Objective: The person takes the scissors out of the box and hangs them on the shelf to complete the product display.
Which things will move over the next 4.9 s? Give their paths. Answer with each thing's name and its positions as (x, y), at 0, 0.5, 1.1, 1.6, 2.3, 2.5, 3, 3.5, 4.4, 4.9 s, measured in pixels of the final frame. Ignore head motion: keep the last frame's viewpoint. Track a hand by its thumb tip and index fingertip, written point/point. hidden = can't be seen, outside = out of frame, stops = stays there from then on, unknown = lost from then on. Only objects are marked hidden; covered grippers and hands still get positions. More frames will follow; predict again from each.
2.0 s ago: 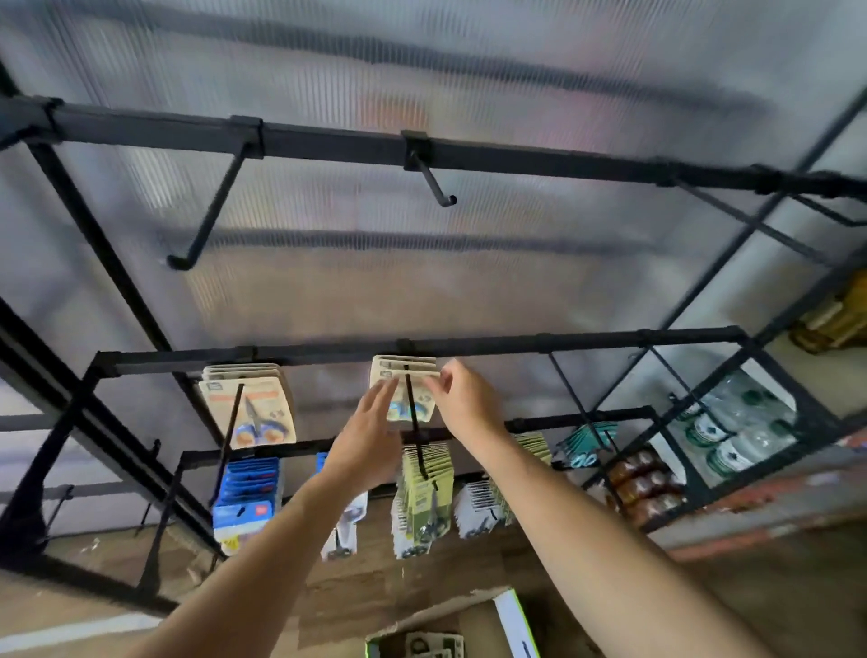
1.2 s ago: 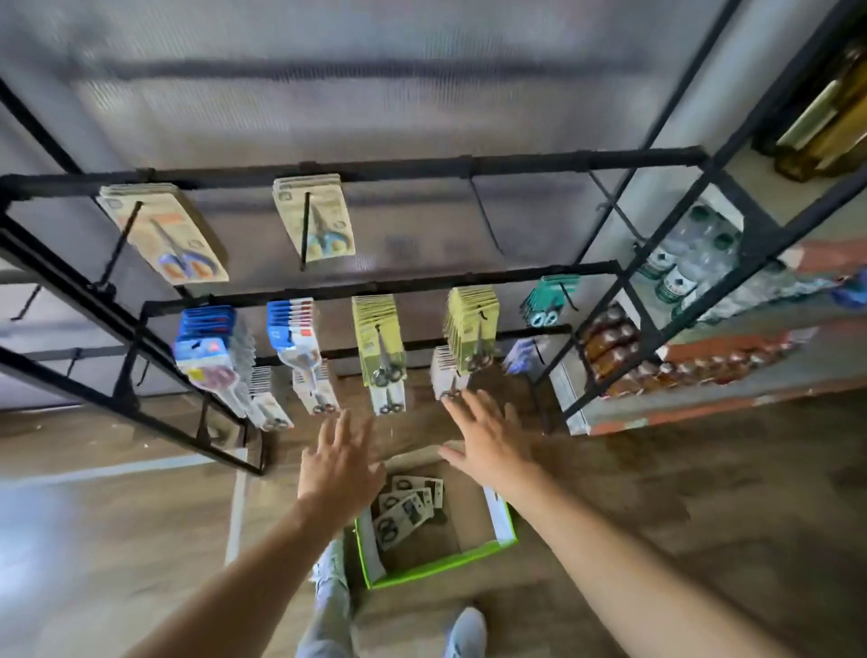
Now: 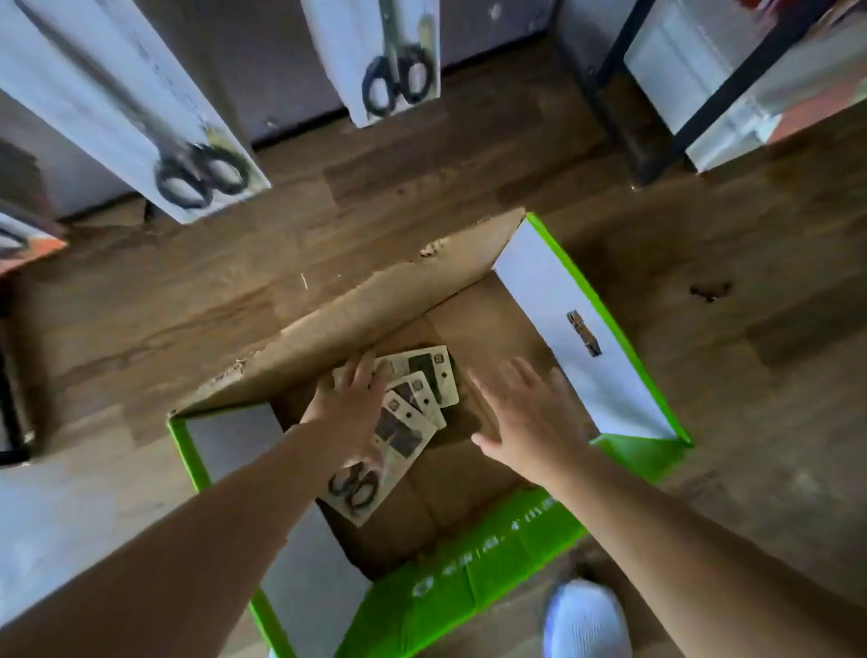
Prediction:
black-handled scissors in beige card pack: (379, 459) (384, 481) (431, 472) hidden hidden hidden hidden hidden hidden hidden
black-handled scissors in beige card pack: (413, 400) (420, 429) (394, 433) hidden hidden hidden hidden hidden hidden hidden
black-handled scissors in beige card pack: (410, 372) (415, 400) (348, 419) hidden hidden hidden hidden hidden hidden hidden
left hand: (385, 465)/(383, 356) (392, 462)/(373, 412) (407, 414)/(382, 388) unknown
right hand: (471, 437)/(474, 368) (463, 443)/(452, 382) (481, 453)/(463, 293) unknown

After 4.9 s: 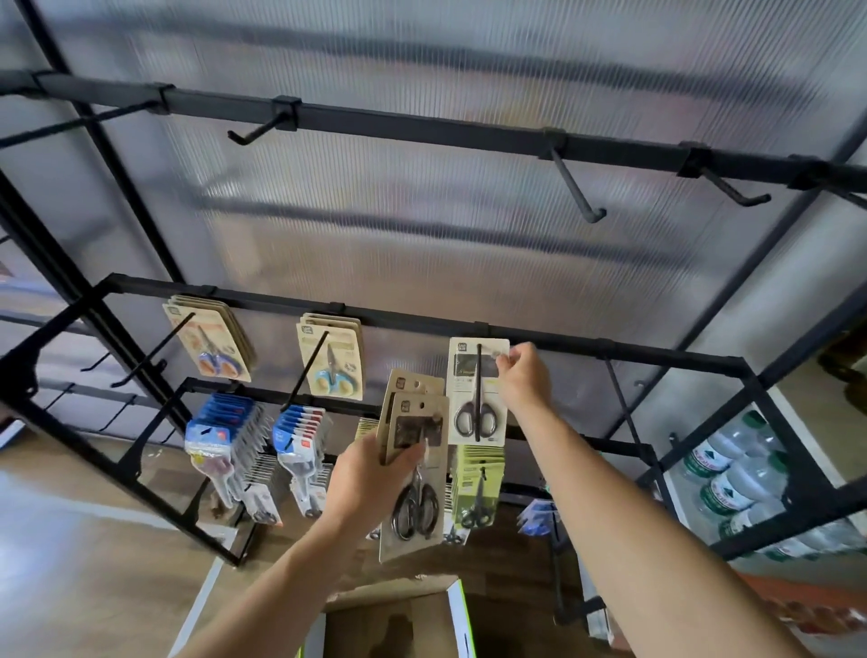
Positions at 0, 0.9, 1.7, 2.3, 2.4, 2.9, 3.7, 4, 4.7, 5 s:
black-handled scissors in beige card pack: (477, 391) (468, 367) (468, 367) (468, 367) (468, 367) (468, 367) (468, 367) (468, 367) hidden hidden
black-handled scissors in beige card pack: (415, 475) (435, 467) (489, 518) (480, 504) (484, 506) (484, 496) (482, 484) (478, 425) (474, 368) (473, 367)
black-handled scissors in beige card pack: (400, 441) (393, 434) (412, 493) (398, 489) (398, 487) (403, 471) (407, 471) (406, 463) (414, 460) (446, 483)
left hand: (418, 443)/(408, 457) (436, 445)/(426, 443) (405, 457)/(404, 496) (389, 450)/(391, 494) (389, 450)/(393, 491) (390, 436)/(394, 481) (394, 436)/(397, 478) (397, 427)/(401, 464) (397, 426)/(412, 463) (434, 448)/(442, 469)
right hand: (506, 354)/(510, 357) (457, 385)/(467, 390) (503, 455)/(509, 452) (497, 449)/(506, 450) (495, 450)/(503, 449) (502, 445)/(509, 447) (498, 435)/(505, 437) (495, 390)/(503, 399) (503, 360)/(509, 371) (477, 420)/(492, 400)

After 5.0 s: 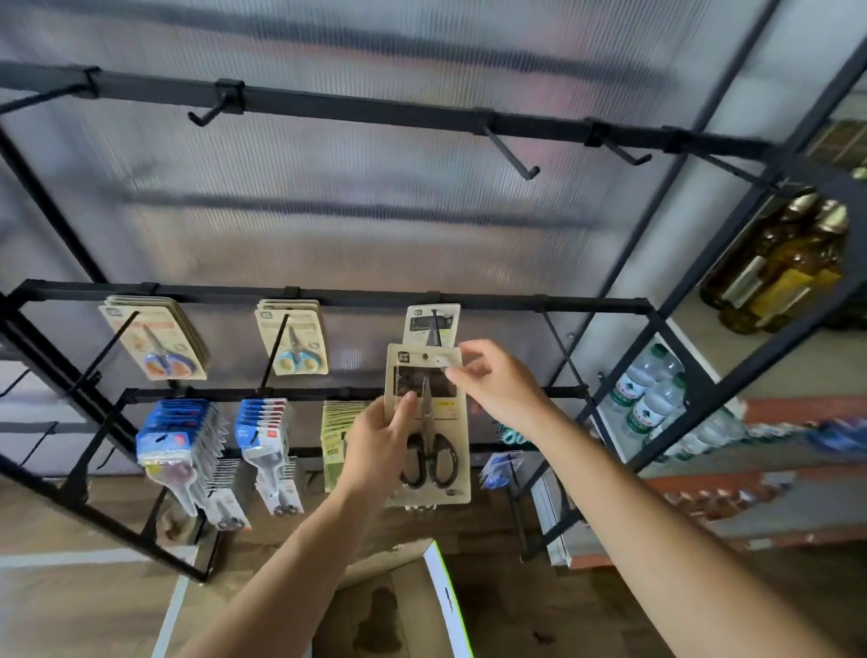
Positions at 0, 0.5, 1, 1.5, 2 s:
black-handled scissors in beige card pack: (427, 425) (462, 465) (456, 451) (454, 441) (439, 366)
left hand: (413, 395)/(423, 411) (439, 438)/(422, 379) (428, 432)/(420, 366) (430, 422)/(420, 364) (414, 375)/(406, 319)
right hand: (446, 367)/(455, 351) (464, 429)/(475, 374) (463, 417)/(470, 370) (461, 411)/(467, 367) (452, 346)/(460, 334)

